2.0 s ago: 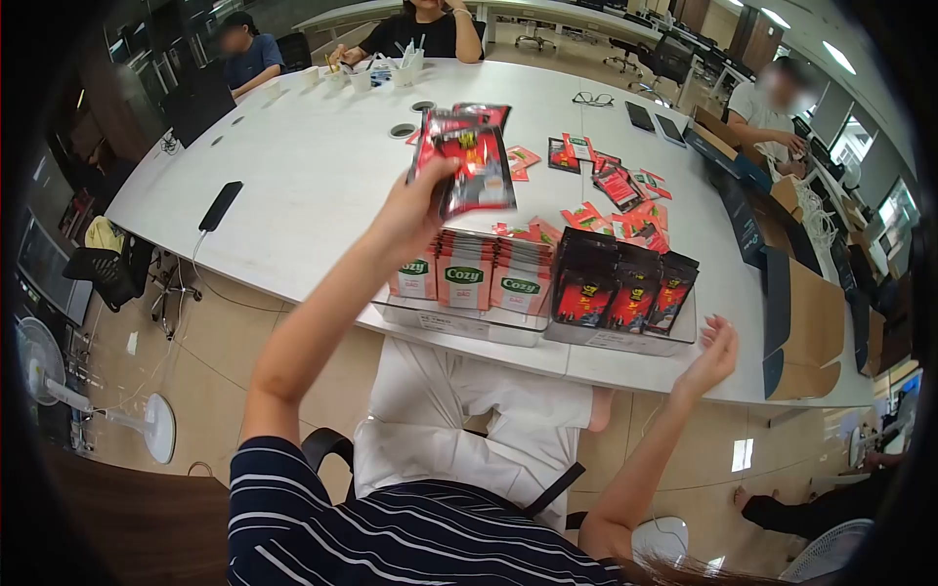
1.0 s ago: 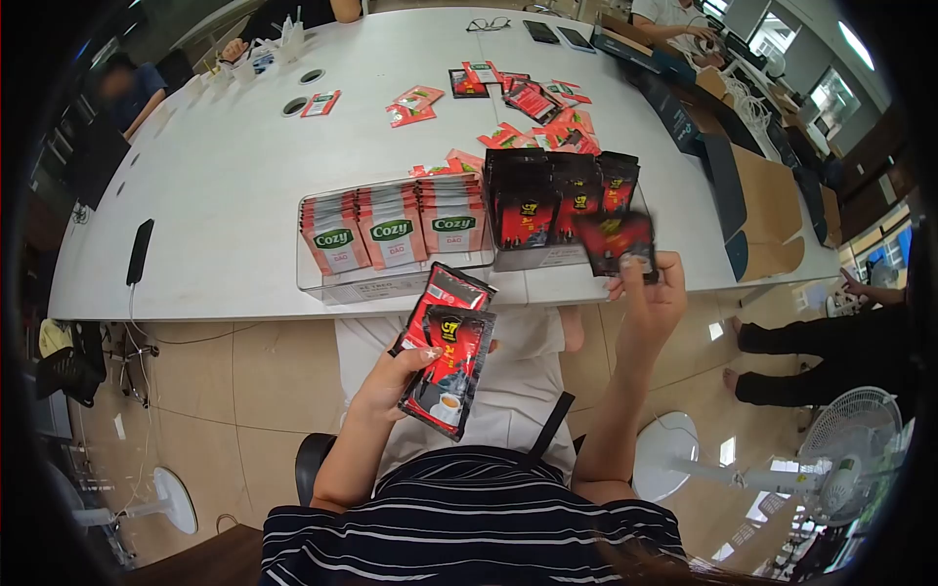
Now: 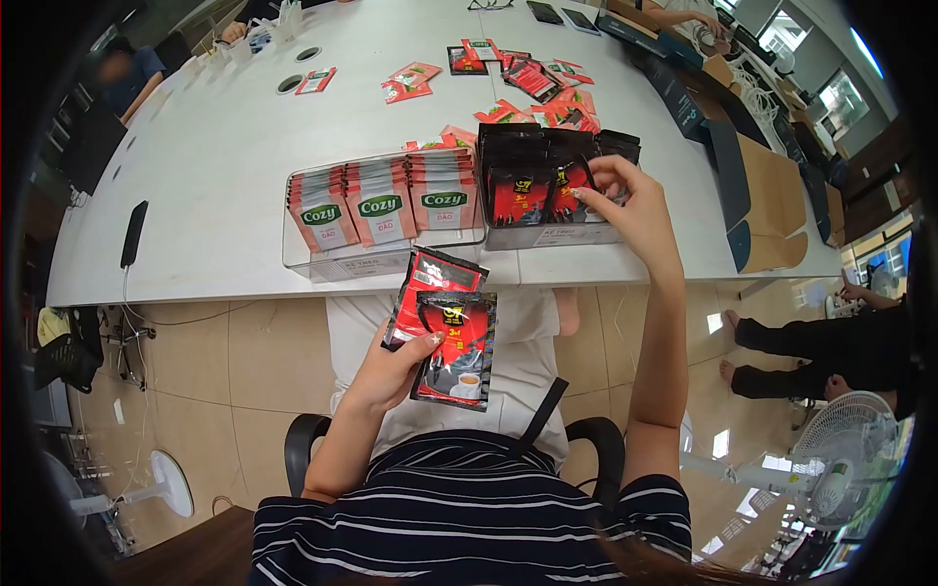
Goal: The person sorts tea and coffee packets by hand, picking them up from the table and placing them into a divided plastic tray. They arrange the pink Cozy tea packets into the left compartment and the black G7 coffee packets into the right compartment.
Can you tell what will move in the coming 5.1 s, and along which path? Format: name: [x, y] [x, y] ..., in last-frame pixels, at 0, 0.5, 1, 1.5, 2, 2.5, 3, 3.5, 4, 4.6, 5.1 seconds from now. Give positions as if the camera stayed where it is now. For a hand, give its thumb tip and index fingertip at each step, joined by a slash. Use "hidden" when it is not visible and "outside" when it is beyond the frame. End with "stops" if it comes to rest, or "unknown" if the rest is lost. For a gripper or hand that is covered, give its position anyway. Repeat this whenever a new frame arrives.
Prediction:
black G7 coffee packet: [453, 347] [419, 330] [415, 316] [465, 308] [652, 176] [597, 166] [611, 156] [613, 173] stops
black G7 coffee packet: [435, 286] [395, 276] [375, 274] [415, 290] [359, 329] [253, 396] [287, 402] [387, 365] [479, 383] [446, 305] [501, 311]
left hand: [435, 335]/[440, 309] [397, 322]/[401, 295] [388, 309]/[390, 290] [437, 313]/[446, 302] [349, 342]/[383, 298] [240, 433]/[253, 366] [274, 433]/[294, 374] [392, 388]/[405, 369] [467, 399]/[456, 378] [463, 338]/[459, 298] [481, 336]/[486, 301]
right hand: [581, 193]/[592, 173] [599, 183]/[605, 162] [542, 230]/[565, 216] [478, 323]/[488, 311] [650, 209]/[677, 197] [581, 199]/[624, 167] [565, 199]/[575, 197] [606, 219]/[605, 210] [506, 400]/[509, 373] [477, 349]/[473, 340] [513, 323]/[517, 271]

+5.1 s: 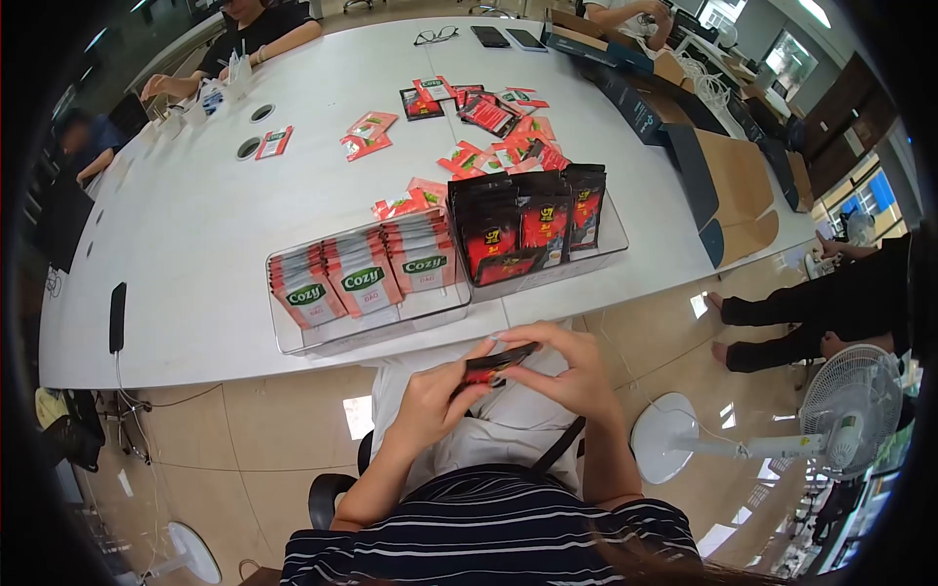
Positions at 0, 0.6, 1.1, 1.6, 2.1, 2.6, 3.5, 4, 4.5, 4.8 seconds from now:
black G7 coffee packet: [497, 363] [598, 222] [594, 225] [590, 220] [583, 220] [583, 220] [583, 220] [583, 220] [588, 219] [604, 217]
clear tray of Cozy tea packets: [366, 283] [366, 283] [366, 283] [366, 283] [366, 283] [366, 283] [366, 283] [366, 283] [373, 274] [389, 266]
clear tray of G7 coffee packets: [538, 236] [538, 236] [538, 236] [538, 236] [538, 236] [538, 236] [538, 236] [538, 236] [542, 227] [558, 224]
left hand: [482, 389]/[481, 355] [537, 309]/[524, 263] [551, 310]/[543, 267] [566, 301]/[560, 257] [567, 302]/[558, 260] [589, 300]/[565, 261] [589, 297]/[581, 251] [233, 338]/[222, 306] [281, 300]/[271, 267] [301, 280]/[290, 250]
right hand: [511, 376]/[508, 330] [612, 220]/[610, 199] [591, 241]/[590, 200] [598, 227]/[600, 196] [594, 241]/[580, 154] [583, 229]/[566, 148] [594, 216]/[570, 153] [631, 217]/[624, 191] [634, 219]/[621, 196] [644, 223]/[637, 205]

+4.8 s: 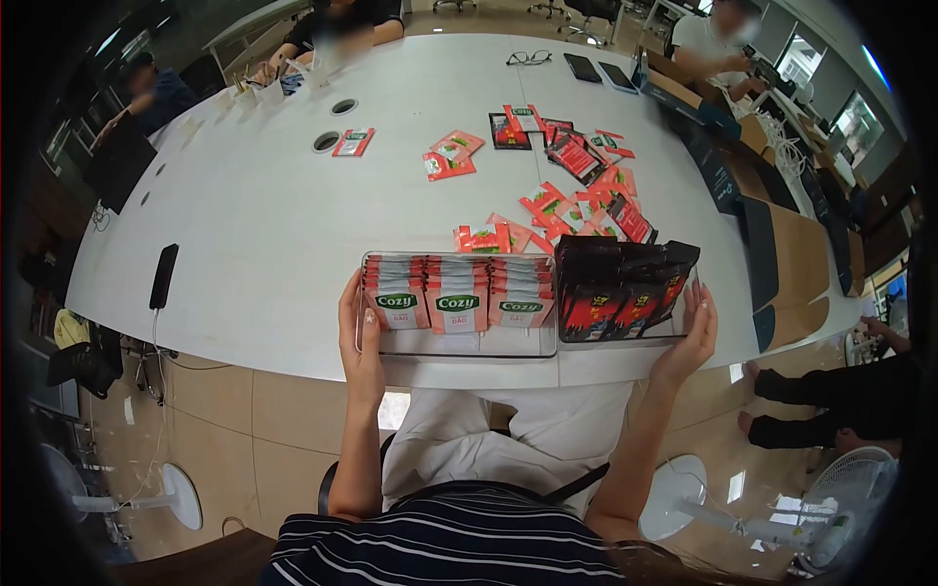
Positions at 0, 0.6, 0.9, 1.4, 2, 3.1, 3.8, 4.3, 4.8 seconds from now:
clear tray of Cozy tea packets: [457, 305] [481, 302] stops
bunch of pink Cozy tea packets: [488, 237] [488, 237] [488, 237] [507, 208] [508, 210] [584, 217] [582, 203] [549, 138] [552, 374]
left hand: [370, 310]/[361, 272] [342, 246]/[368, 224] [445, 235]/[466, 212] [480, 206]/[498, 190] [508, 235]/[519, 190] [574, 217]/[615, 213] [592, 233]/[631, 234] [544, 153]/[555, 114] [531, 392]/[543, 363]
right hand: [707, 308]/[704, 286] [711, 315]/[718, 299] [711, 316]/[718, 300] [710, 315]/[718, 299] [710, 315]/[716, 299] [709, 315]/[714, 300] [709, 317]/[715, 301] [708, 318]/[715, 302] [575, 388]/[623, 346]

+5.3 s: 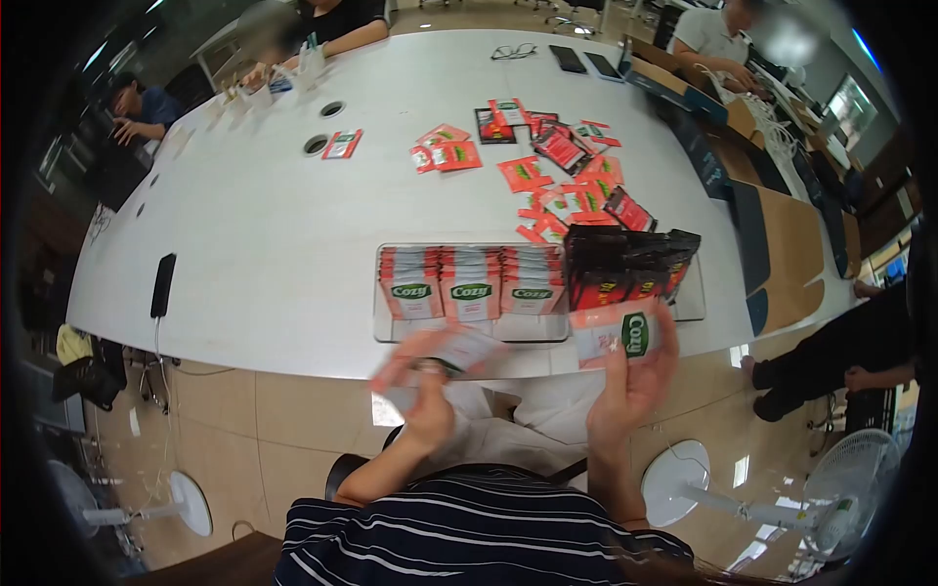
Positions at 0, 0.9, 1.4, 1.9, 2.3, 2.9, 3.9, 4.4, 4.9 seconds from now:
bunch of pink Cozy tea packets: [440, 359] [373, 331] [422, 205] stops
red Cozy tea packet: [342, 145] [342, 145] [342, 145] [342, 145] [342, 145] hidden hidden [317, 267] [327, 271]
red Cozy tea packet: [456, 155] [456, 155] [456, 155] [461, 154] [454, 144] [345, 136] [413, 359] [466, 295] [406, 306]
red Cozy tea packet: [424, 158] [424, 158] [424, 158] [445, 162] [461, 166] [353, 147] [403, 396] [311, 292] [319, 288]
left hand: [429, 363]/[423, 323] [360, 341]/[340, 311] [413, 206]/[394, 178] [460, 163]/[422, 136] [454, 151]/[442, 135] [340, 140]/[332, 141] [372, 379]/[361, 366] [310, 298]/[306, 287] [316, 294]/[322, 286]
right hand: [612, 349]/[666, 307] [429, 343]/[454, 317] [691, 326]/[708, 313] [705, 325]/[722, 313] [698, 323]/[717, 310] [699, 323]/[715, 309] [466, 322]/[448, 307] [465, 308]/[499, 237] [416, 299]/[414, 287]

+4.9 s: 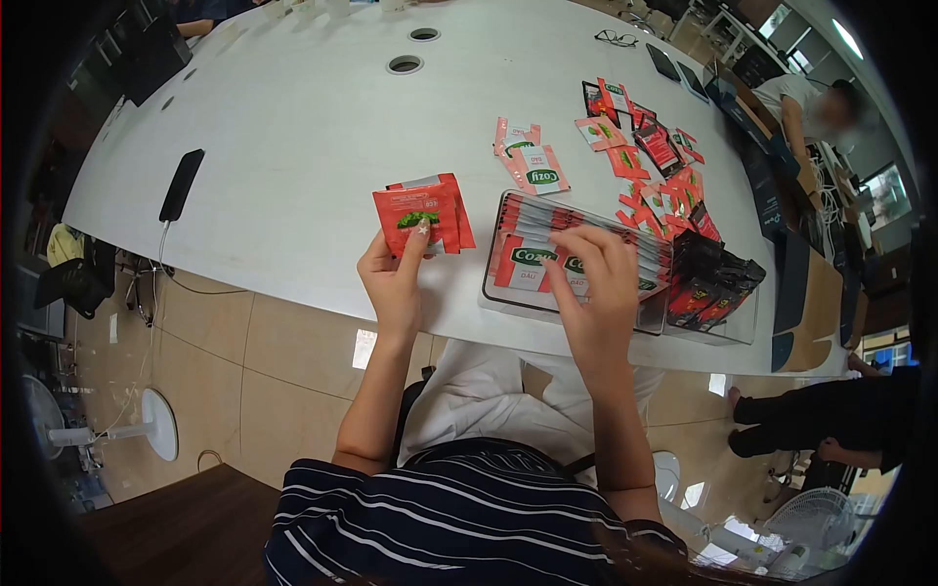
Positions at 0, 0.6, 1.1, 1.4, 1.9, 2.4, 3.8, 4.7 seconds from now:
red Cozy tea packet: [444, 202] [452, 205] [453, 204] [453, 205] [449, 204] [537, 315] [587, 277] hidden
red Cozy tea packet: [415, 220] [420, 221] [421, 222] [422, 222] [417, 224] [524, 341] [404, 228] [652, 338]
left hand: [418, 226]/[424, 218] [421, 228]/[426, 220] [423, 230]/[428, 221] [425, 231]/[428, 220] [419, 234]/[420, 223] [514, 347]/[520, 328] [400, 234]/[408, 230] [606, 349]/[638, 334]
right hand: [559, 262]/[566, 250] [504, 312]/[520, 295] [533, 316]/[536, 299] [542, 312]/[545, 291] [550, 311]/[552, 287] [584, 322]/[585, 294] [572, 311]/[576, 297] [682, 352]/[706, 297]

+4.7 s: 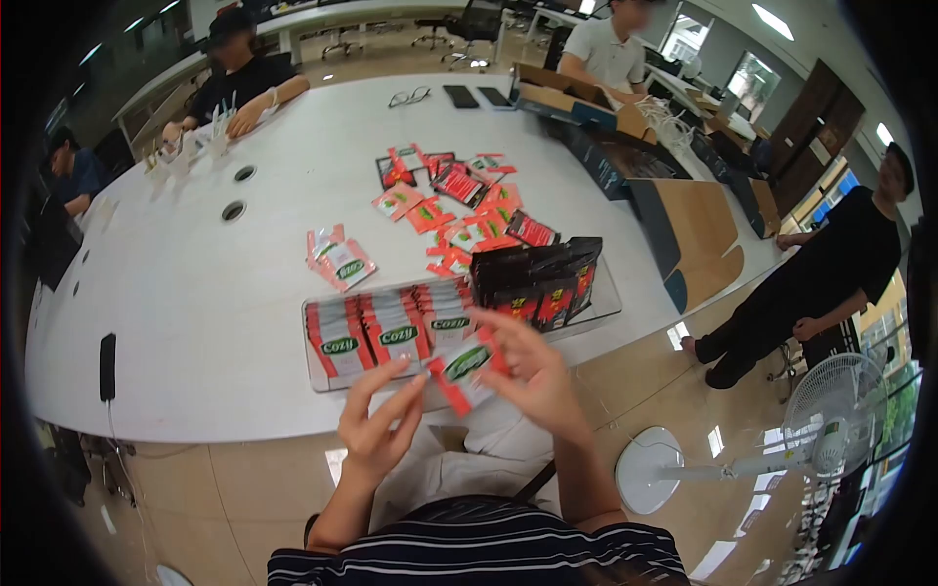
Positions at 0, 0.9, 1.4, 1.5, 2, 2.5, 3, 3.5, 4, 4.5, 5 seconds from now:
red Cozy tea packet: [469, 366] [450, 341] [454, 331] [454, 331] [454, 331] [454, 331] [454, 331] [454, 331] [454, 331] [454, 331] [464, 329]
left hand: [413, 397]/[419, 376] [356, 378]/[356, 366] [358, 380]/[359, 370] [358, 380]/[359, 370] outside/[379, 574] unknown
right hand: [478, 371]/[478, 312] [422, 376]/[430, 351] [401, 389]/[405, 351] [404, 391]/[408, 352] [811, 508]/[846, 457] unknown

